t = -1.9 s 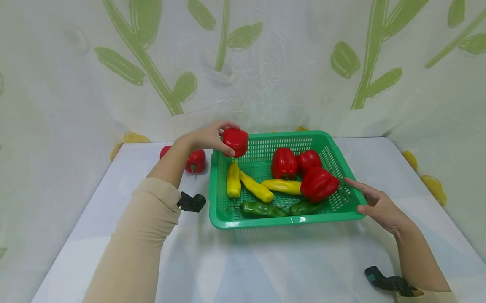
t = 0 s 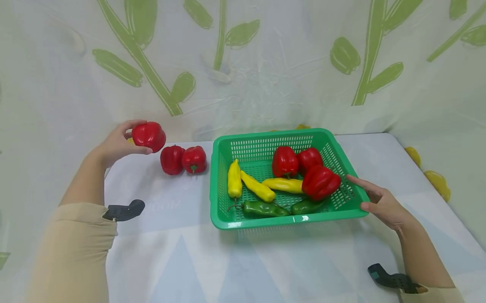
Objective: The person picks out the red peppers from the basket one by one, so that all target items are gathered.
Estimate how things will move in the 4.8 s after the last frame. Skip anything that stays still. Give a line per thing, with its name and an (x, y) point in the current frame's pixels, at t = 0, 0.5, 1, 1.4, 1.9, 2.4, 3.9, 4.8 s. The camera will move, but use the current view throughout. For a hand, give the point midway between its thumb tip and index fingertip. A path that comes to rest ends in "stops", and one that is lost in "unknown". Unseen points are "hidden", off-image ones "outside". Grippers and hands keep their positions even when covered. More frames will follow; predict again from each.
red bell pepper: (149, 136) (137, 152) (143, 166) (146, 164) (149, 162) (150, 162) (145, 162) (145, 162)
left hand: (146, 135) (134, 152) (140, 166) (143, 164) (148, 162) (147, 160) (174, 136) unknown

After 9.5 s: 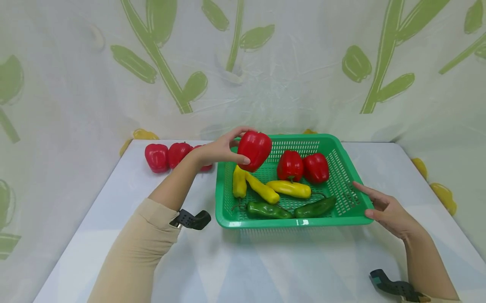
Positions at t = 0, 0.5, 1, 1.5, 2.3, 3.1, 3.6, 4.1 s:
large red bell pepper: (254, 151) (229, 149) (201, 159) (193, 173) (197, 188) stops
left hand: (250, 148) (224, 147) (196, 157) (188, 173) (192, 186) (192, 185) (190, 182) (186, 170)

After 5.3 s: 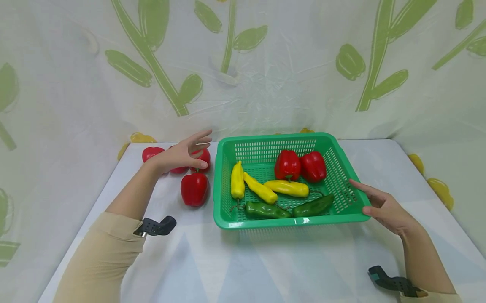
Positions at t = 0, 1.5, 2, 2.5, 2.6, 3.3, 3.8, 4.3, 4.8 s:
red bell pepper: (288, 166) (288, 166) (288, 166) (288, 166) (288, 166) (288, 167) (285, 164) (280, 160) (272, 153)
left hand: (208, 149) (267, 140) (285, 149) (294, 159) (293, 160) (290, 163) (287, 160) (282, 156) (276, 149)

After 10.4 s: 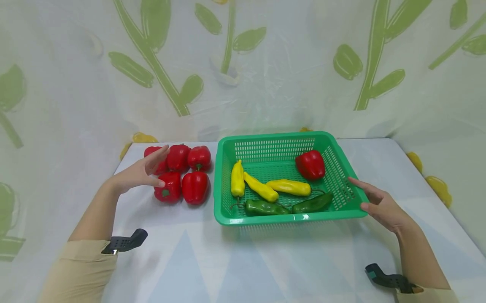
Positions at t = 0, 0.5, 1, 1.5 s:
left hand: (166, 164) (182, 145) (199, 139) unknown

